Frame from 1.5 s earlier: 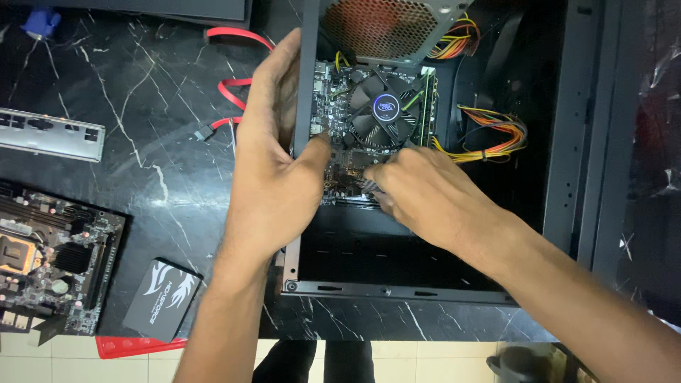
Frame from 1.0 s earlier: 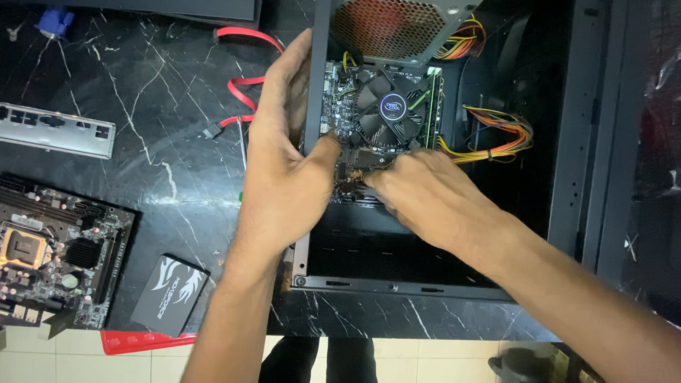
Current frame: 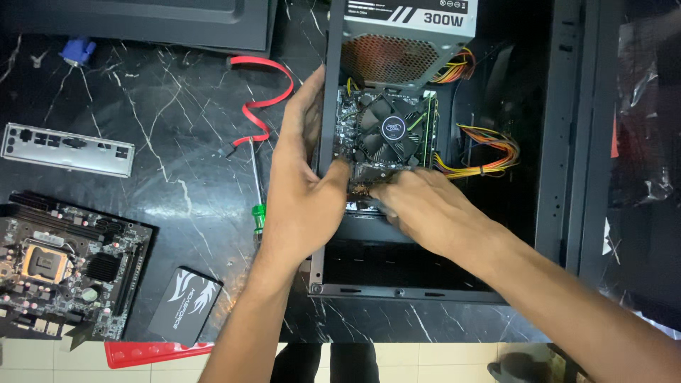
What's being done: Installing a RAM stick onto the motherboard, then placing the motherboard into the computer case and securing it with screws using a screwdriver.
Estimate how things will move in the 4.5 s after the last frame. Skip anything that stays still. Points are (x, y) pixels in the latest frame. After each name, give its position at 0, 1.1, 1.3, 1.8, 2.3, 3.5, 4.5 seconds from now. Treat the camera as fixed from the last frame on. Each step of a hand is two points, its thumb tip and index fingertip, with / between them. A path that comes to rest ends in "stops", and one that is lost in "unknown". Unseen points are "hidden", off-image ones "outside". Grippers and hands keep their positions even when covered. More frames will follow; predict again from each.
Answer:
black cable with connector: hidden (373, 188) (378, 192) (403, 207) (428, 160) (399, 211) (389, 193)
right hand: (407, 210)/(387, 209) (404, 209)/(373, 203) (387, 213)/(388, 203) (378, 234)/(388, 208) (425, 111)/(409, 188) (397, 223)/(382, 195) (370, 204)/(382, 199)

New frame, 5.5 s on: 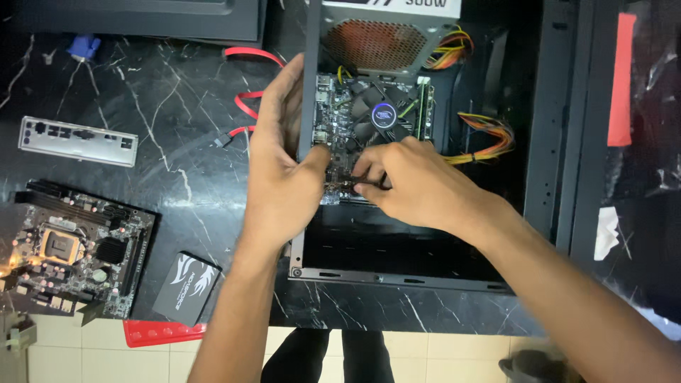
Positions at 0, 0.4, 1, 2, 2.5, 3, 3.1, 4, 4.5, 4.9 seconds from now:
black cable with connector: (367, 182) (342, 171) (371, 178) (417, 211) (426, 231) (416, 203) (415, 201) (418, 211) (424, 224) (423, 225)
left hand: (316, 151)/(302, 62) (315, 155)/(300, 60) (307, 149)/(295, 60) (373, 195)/(404, 205) (374, 179)/(404, 168) (368, 186)/(404, 193) (372, 187)/(402, 194) (380, 189)/(401, 185) (376, 193)/(400, 186) (388, 210)/(400, 206)
right hand: (356, 191)/(358, 183) (342, 182)/(345, 185) (359, 194)/(363, 172) (440, 225)/(426, 219) (444, 251)/(430, 255) (446, 203)/(429, 197) (444, 193)/(423, 187) (448, 235)/(423, 222) (464, 248)/(438, 242) (459, 250)/(438, 241)

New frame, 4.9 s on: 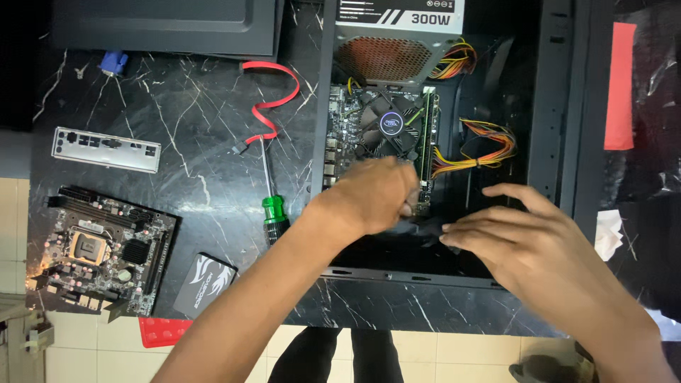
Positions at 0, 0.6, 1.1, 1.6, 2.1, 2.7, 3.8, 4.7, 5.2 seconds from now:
black cable with connector: (428, 227) (430, 233) (416, 225) (392, 201) (385, 199) (350, 175) hidden hidden hidden
left hand: (395, 213)/(406, 209) (398, 229)/(408, 203) (398, 232)/(406, 211) (337, 164)/(328, 94) (318, 166)/(307, 96) (325, 161)/(305, 95) (324, 164)/(304, 97) (331, 167)/(306, 105) (319, 251)/(287, 214)
right hand: (462, 249)/(442, 242) (477, 253)/(445, 248) (448, 253)/(437, 243) (372, 205)/(373, 205) (385, 203)/(385, 205) (345, 179)/(349, 179) (369, 185)/(369, 193) (348, 177)/(341, 156) (339, 195)/(330, 165)

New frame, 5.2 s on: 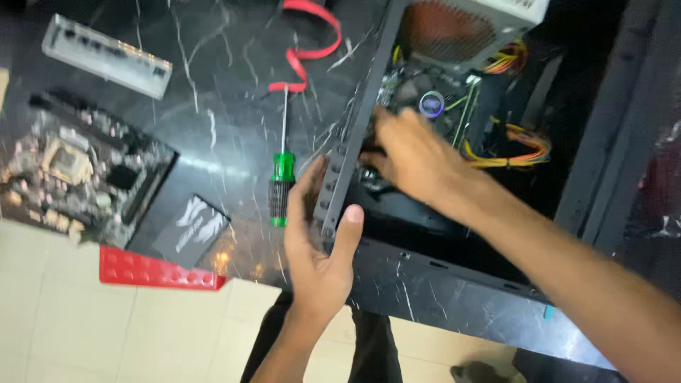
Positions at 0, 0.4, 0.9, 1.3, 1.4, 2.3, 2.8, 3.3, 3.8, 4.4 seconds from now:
left hand: (351, 208)/(321, 160) (340, 228)/(316, 176) (341, 223)/(327, 183) (337, 227)/(325, 181) (338, 226)/(326, 181) (340, 229)/(326, 181) (344, 229)/(331, 183) (342, 231)/(336, 182) (341, 230)/(334, 184) (346, 234)/(336, 183)
right hand: (366, 160)/(365, 126) (355, 164)/(369, 134) (364, 158)/(369, 134) (368, 151)/(367, 132) (365, 153)/(371, 132) (368, 161)/(377, 137) (368, 160)/(377, 131) (371, 156)/(367, 122) (369, 154)/(371, 126) (367, 160)/(378, 135)

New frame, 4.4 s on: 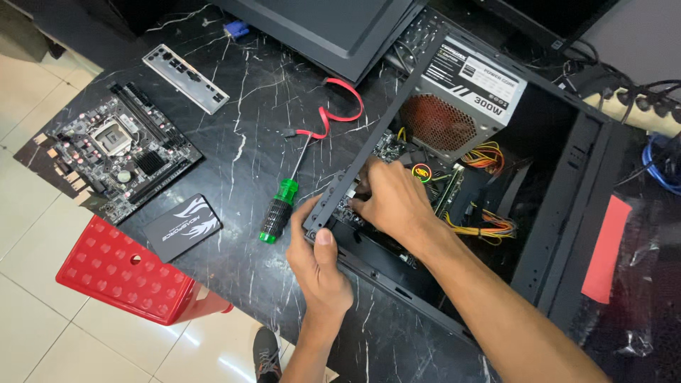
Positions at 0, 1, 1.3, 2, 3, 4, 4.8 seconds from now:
right hand: (355, 204)/(368, 185) (362, 200)/(367, 193) (357, 207)/(371, 195) (366, 204)/(377, 201) (356, 211)/(367, 203) stops

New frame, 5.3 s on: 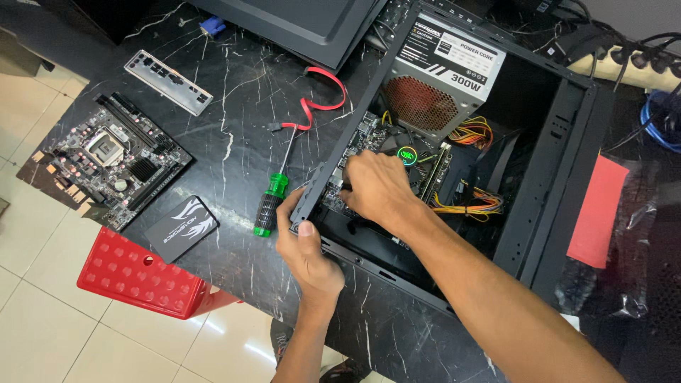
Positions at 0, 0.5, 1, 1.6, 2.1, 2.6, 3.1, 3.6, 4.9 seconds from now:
black cable with connector: (346, 186) (348, 184) (346, 185) (358, 184) (414, 212) (405, 228) (395, 219) (386, 233) (395, 238)
left hand: (304, 224)/(307, 192) (304, 220)/(307, 188) (302, 222)/(305, 191) (307, 215)/(301, 181) (373, 224)/(417, 196) (363, 202)/(378, 207) (361, 207)/(368, 217) (359, 209)/(372, 205) (372, 230)/(380, 220)
right hand: (345, 195)/(357, 182) (348, 190)/(350, 186) (348, 189)/(348, 187) (360, 190)/(360, 182) (448, 219)/(433, 207) (438, 257)/(443, 256) (431, 253)/(423, 237) (420, 244)/(423, 241) (434, 264)/(430, 268)

